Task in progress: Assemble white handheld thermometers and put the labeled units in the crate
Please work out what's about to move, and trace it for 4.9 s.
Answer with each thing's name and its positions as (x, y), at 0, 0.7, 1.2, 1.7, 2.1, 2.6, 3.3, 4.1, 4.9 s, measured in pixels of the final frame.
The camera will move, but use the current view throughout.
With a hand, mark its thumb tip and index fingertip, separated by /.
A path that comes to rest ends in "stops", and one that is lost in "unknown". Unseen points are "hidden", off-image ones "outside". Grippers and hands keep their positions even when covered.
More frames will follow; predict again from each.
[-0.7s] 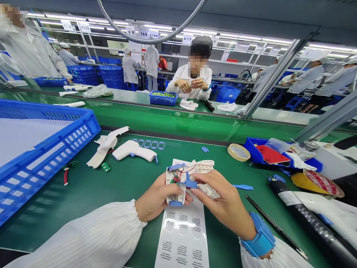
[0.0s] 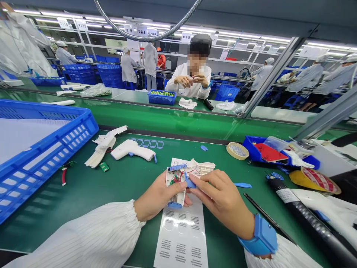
white handheld thermometer: (177, 185) (174, 182) (170, 180) (181, 188) (190, 192) (194, 198) (206, 200) (192, 172) (180, 166)
small blue trigger button: (190, 182) (187, 179) (182, 177) (187, 194) hidden hidden hidden hidden hidden
white thermometer shell half: (204, 192) (210, 195) (227, 192) (223, 220) (198, 208) (205, 206) hidden hidden hidden
left hand: (189, 182)/(189, 175) (182, 184)/(185, 182) (168, 159)/(187, 174) (175, 172)/(192, 174) (182, 190)/(197, 183) (199, 212)/(190, 165) (201, 207)/(211, 190) (192, 182)/(203, 171) (189, 173)/(190, 163)
right hand: (194, 187)/(190, 176) (218, 190)/(211, 183) (235, 206)/(226, 191) (277, 218)/(254, 212) (229, 204)/(215, 199) (231, 207)/(233, 192) (218, 202)/(211, 187) (211, 158)/(198, 161) (203, 148)/(202, 146)

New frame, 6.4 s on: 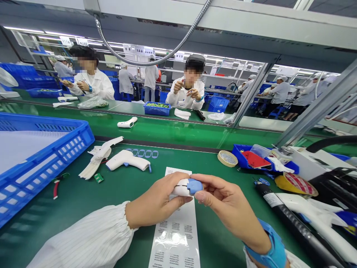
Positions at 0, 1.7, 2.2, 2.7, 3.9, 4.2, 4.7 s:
white handheld thermometer: (182, 188) hidden (178, 200) (160, 209) (170, 222) (179, 210) (182, 202)

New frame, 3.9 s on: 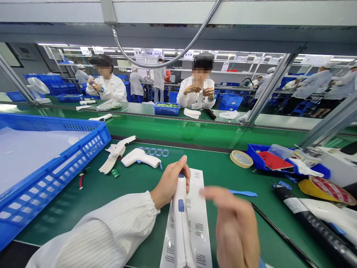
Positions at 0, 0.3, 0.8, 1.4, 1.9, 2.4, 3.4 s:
white handheld thermometer: (181, 216) (190, 205) (193, 199) (193, 183) (200, 160) (197, 163) (194, 165)
left hand: (188, 155)/(191, 175) (192, 143)/(200, 148) (200, 140)/(205, 159) (190, 145)/(200, 152) (192, 153)/(203, 168) unknown
right hand: (212, 208)/(205, 191) (210, 154)/(195, 152) (208, 145)/(194, 158) (202, 138)/(193, 144) (206, 150)/(197, 152) (203, 150)/(189, 159) (201, 152)/(188, 160)

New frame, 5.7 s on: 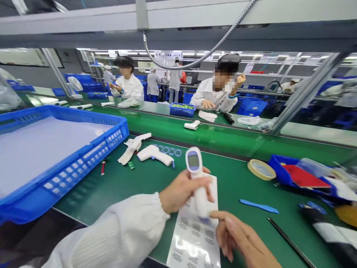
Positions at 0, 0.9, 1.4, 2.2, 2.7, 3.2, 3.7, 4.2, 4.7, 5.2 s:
white handheld thermometer: (199, 182) (185, 172) (184, 171) (183, 170) (184, 172) (198, 196) stops
clear label sticker: hidden hidden hidden (191, 179) (197, 189) (212, 181) stops
left hand: (211, 177)/(209, 174) (197, 170)/(193, 169) (196, 168)/(192, 168) (196, 169)/(191, 168) (198, 169)/(193, 169) (213, 200)/(211, 193) (213, 200)/(210, 194) (214, 199)/(211, 194) (212, 191)/(207, 192) (210, 189)/(206, 192)
right hand: (219, 218)/(209, 218) (202, 189)/(198, 182) (197, 180)/(195, 184) (192, 187)/(191, 183) (201, 189)/(199, 192) (214, 183)/(215, 183) stops

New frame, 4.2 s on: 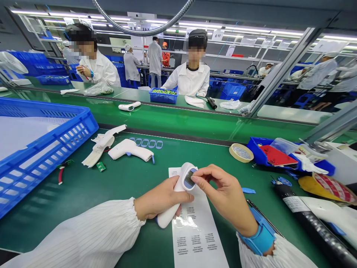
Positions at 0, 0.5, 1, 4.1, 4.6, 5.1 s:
white handheld thermometer: (177, 195) (178, 195) (177, 194) (200, 187) (190, 188) (198, 199)
black electric screwdriver: (313, 226) (313, 226) (313, 226) hidden hidden outside
left hand: (195, 197)/(193, 189) (193, 188)/(189, 189) (191, 185)/(187, 189) (242, 226)/(238, 227) (226, 231)/(223, 228) (218, 240)/(216, 206)

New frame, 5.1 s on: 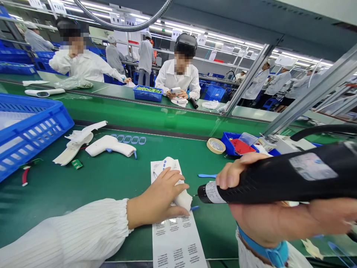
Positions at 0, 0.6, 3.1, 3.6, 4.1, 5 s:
white handheld thermometer: (176, 186) (176, 185) (10, 127) hidden hidden hidden
black electric screwdriver: (279, 180) (249, 163) hidden (265, 205) stops
white handheld thermometer: hidden hidden hidden hidden (25, 87) (161, 173)
left hand: (190, 217)/(191, 190) (190, 215)/(190, 192) (17, 127)/(21, 122) unknown
right hand: outside/(247, 161) (277, 168)/(217, 160) unknown

